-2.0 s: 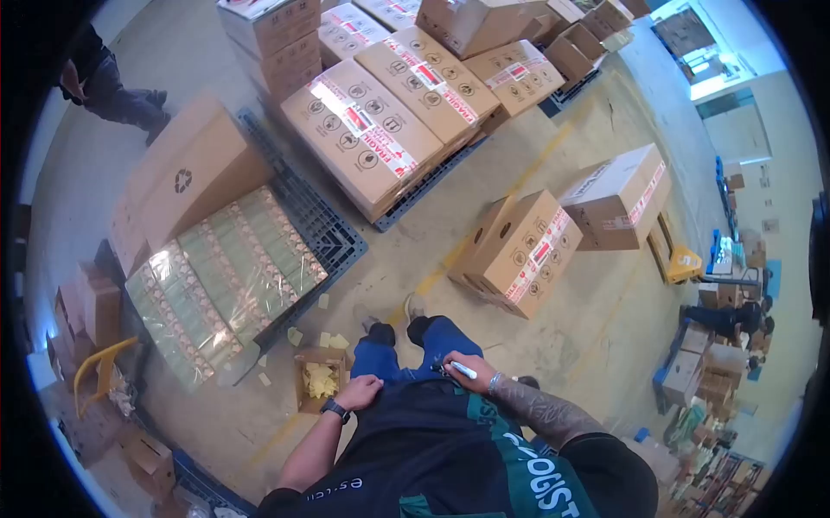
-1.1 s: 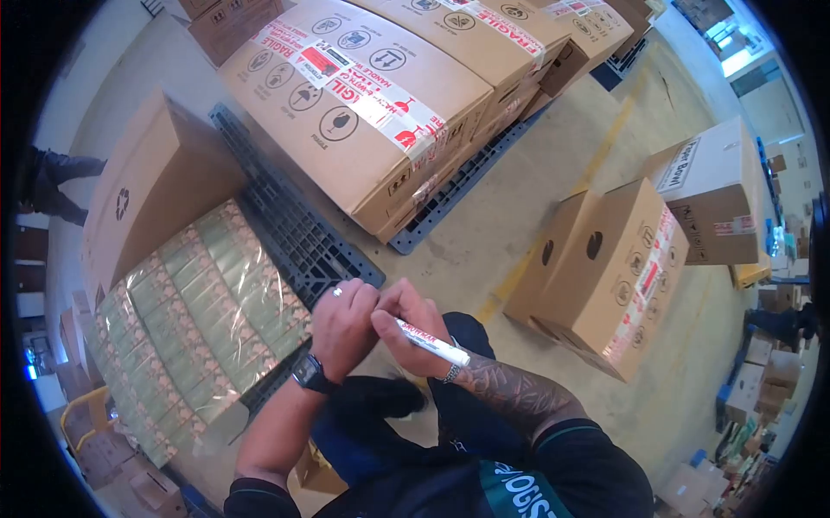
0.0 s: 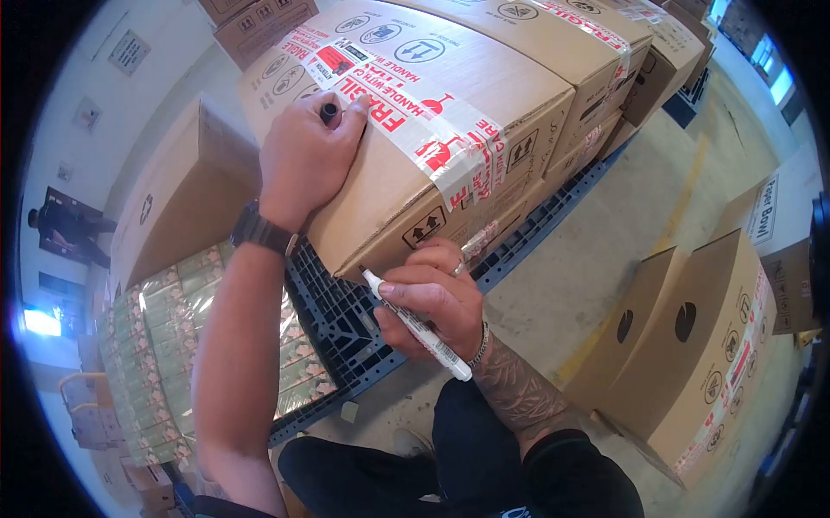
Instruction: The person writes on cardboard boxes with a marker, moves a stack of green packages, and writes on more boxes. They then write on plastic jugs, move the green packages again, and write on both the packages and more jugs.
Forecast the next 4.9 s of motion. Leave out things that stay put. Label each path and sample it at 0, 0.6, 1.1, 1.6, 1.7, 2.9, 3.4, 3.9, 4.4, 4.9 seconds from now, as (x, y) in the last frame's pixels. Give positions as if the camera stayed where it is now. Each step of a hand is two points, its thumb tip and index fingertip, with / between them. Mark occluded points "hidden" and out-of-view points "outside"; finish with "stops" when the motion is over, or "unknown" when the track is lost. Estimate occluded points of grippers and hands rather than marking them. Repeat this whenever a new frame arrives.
white marker pen: (416, 325) (435, 329) (441, 325) (455, 336) (452, 332) (451, 324) (454, 331) (583, 407) (644, 353) (647, 354)
black marker cap: (329, 113) (327, 114) (327, 114) (322, 113) (323, 113) (318, 107) (315, 108) (328, 101) (340, 96) hidden
left hand: (365, 102)/(343, 131) (365, 103)/(339, 134) (367, 102)/(338, 133) (369, 104)/(340, 136) (367, 105)/(336, 138) (361, 104)/(343, 127) (358, 106)/(344, 124) (368, 113)/(348, 119) (353, 100)/(336, 96) (364, 110)/(341, 121)
right hand: (383, 310)/(390, 294) (401, 310)/(407, 295) (408, 304)/(412, 293) (437, 324)/(441, 312) (434, 321)/(439, 309) (436, 310)/(442, 303) (441, 315)/(446, 311) (568, 397)/(575, 385) (635, 372)/(646, 372) (637, 376)/(649, 373)

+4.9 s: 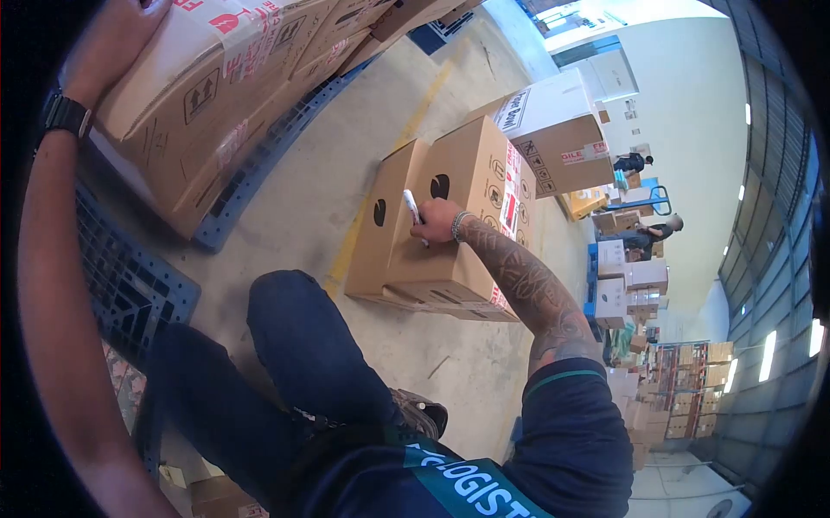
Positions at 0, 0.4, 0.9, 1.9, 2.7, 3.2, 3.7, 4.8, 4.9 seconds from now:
white marker pen: (415, 215) (417, 214) (418, 208) (355, 238) (355, 242) hidden hidden (561, 76) (558, 82)
right hand: (414, 234)/(424, 231) (415, 228)/(425, 224) (417, 226)/(428, 222) (353, 252)/(363, 252) (357, 255)/(367, 253) unknown

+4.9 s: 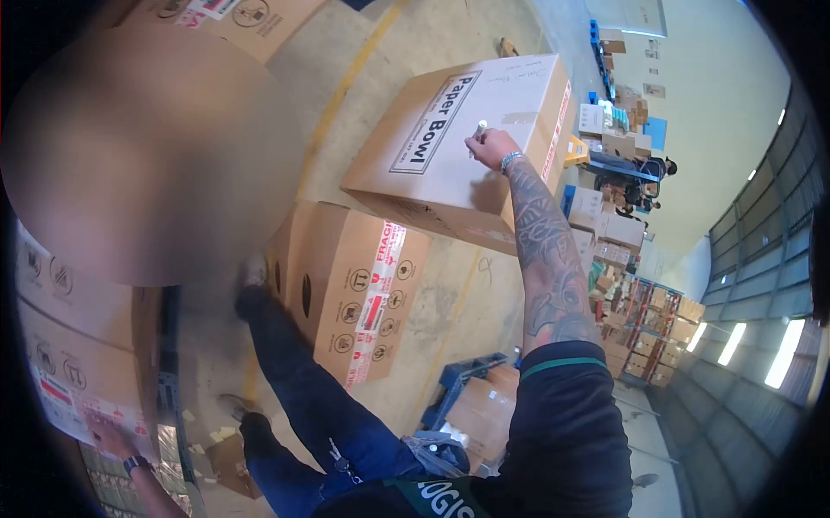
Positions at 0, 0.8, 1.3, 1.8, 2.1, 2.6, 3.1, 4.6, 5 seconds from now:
white marker pen: (477, 135) (479, 133) (475, 138) (491, 132) (490, 128) (492, 119) (307, 174) (254, 140) (254, 147)
left hand: (91, 418)/(94, 419) (87, 412)/(95, 430) (86, 410)/(94, 427) (87, 412)/(95, 427) (88, 413)/(95, 427) (106, 424)/(84, 412) (236, 13)/(205, 18) (259, 15)/(228, 19) (260, 15)/(228, 17)
right hand: (466, 144)/(474, 147) (473, 140)/(479, 145) (472, 142)/(480, 145) (483, 138)/(491, 143) (483, 137)/(493, 141) (479, 119)/(476, 127) (301, 157)/(291, 152) (246, 124)/(241, 125) (247, 135)/(244, 134)

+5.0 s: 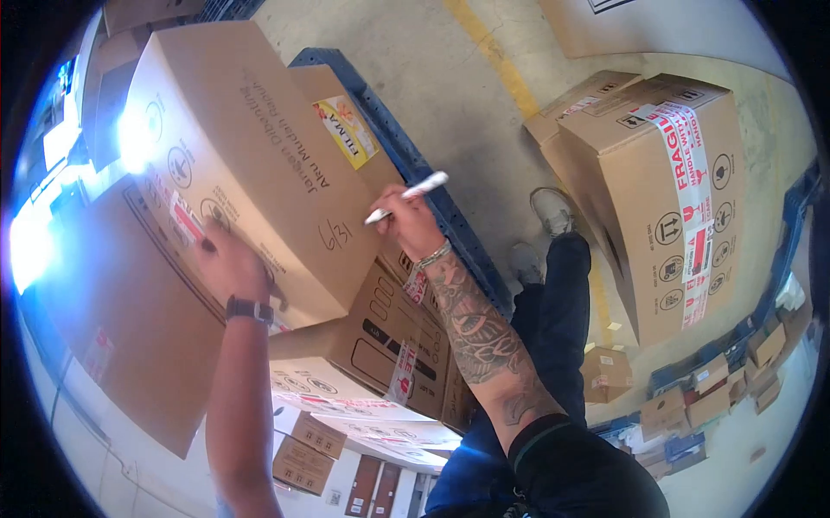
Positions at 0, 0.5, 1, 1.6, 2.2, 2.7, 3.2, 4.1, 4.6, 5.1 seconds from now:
white marker pen: (406, 197) (407, 171) (409, 172) (412, 172) (439, 178) (408, 38) (84, 140) (88, 183) (68, 240) (58, 257)
black marker cap: hidden hidden hidden hidden hidden (207, 244) (211, 251) (87, 308) (52, 331) (54, 334)
left hand: (210, 217)/(219, 230) (209, 218)/(223, 225) (211, 220)/(219, 224) (211, 220)/(219, 225) (208, 220)/(217, 229) (205, 219)/(217, 241) (208, 228)/(214, 249) (48, 324)/(51, 335) (55, 305)/(56, 328) (58, 307)/(57, 328)
right hand: (385, 198)/(380, 206) (390, 167)/(383, 173) (391, 168)/(385, 175) (395, 168)/(391, 175) (422, 174)/(417, 178) (367, 36)/(361, 48) (74, 159)/(82, 164) (62, 204)/(71, 202) (61, 257)/(63, 258) (54, 273)/(56, 273)

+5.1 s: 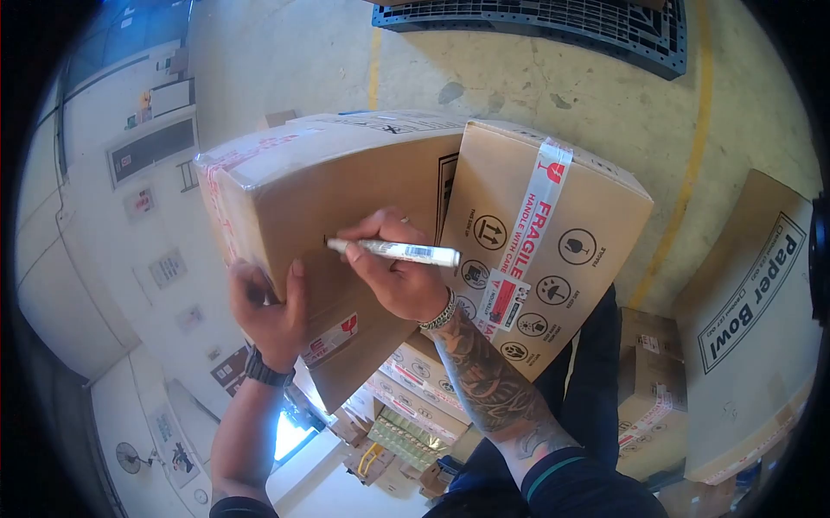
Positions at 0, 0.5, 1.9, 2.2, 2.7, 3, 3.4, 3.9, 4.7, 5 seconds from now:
white marker pen: (393, 250) (407, 241) (704, 292) hidden hidden hidden hidden (156, 36) (162, 167) (239, 200)
black marker cap: (257, 294) (257, 292) (260, 291) (264, 287) (245, 286) (234, 285) (220, 284) (181, 241) (223, 258) hidden
left hand: (292, 263)/(266, 284) (295, 264)/(266, 285) (285, 275)/(258, 292) (289, 271)/(260, 282) (280, 262)/(248, 273) (261, 272)/(250, 281) (216, 262)/(221, 285) (183, 230)/(179, 241) (221, 257)/(224, 255) (291, 270)/(301, 267)
right hand: (351, 248)/(348, 243) (366, 236)/(363, 231) (670, 283)/(665, 282) unknown

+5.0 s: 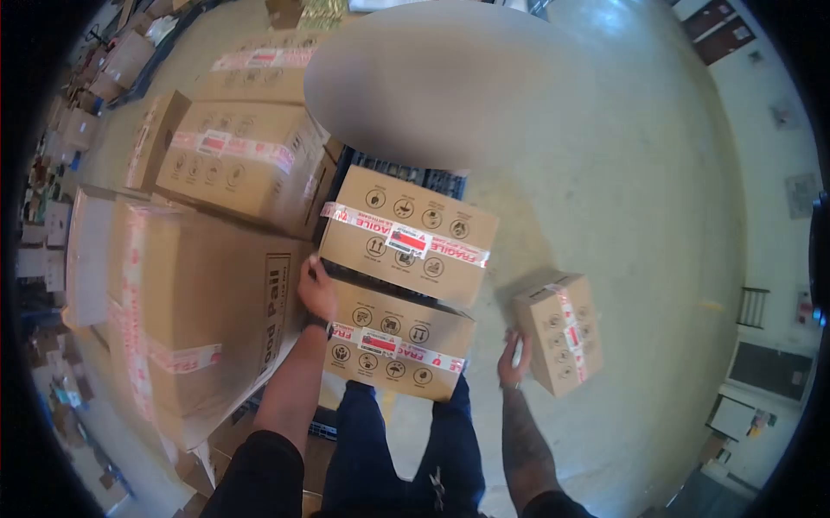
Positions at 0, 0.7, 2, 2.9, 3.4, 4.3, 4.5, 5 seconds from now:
white marker pen: (516, 354) (494, 253) (456, 342) (460, 335) (468, 340) (476, 323) (470, 299) (471, 295)
left hand: (317, 257)/(316, 256) (340, 194)/(330, 209) (332, 344)/(323, 327) stops
right hand: (514, 337)/(516, 329) (495, 241)/(500, 242) (449, 338)/(449, 333) (453, 333)/(453, 330) (458, 336)/(459, 333) (467, 318)/(468, 313) (462, 298)/(462, 293) (463, 292)/(463, 289)

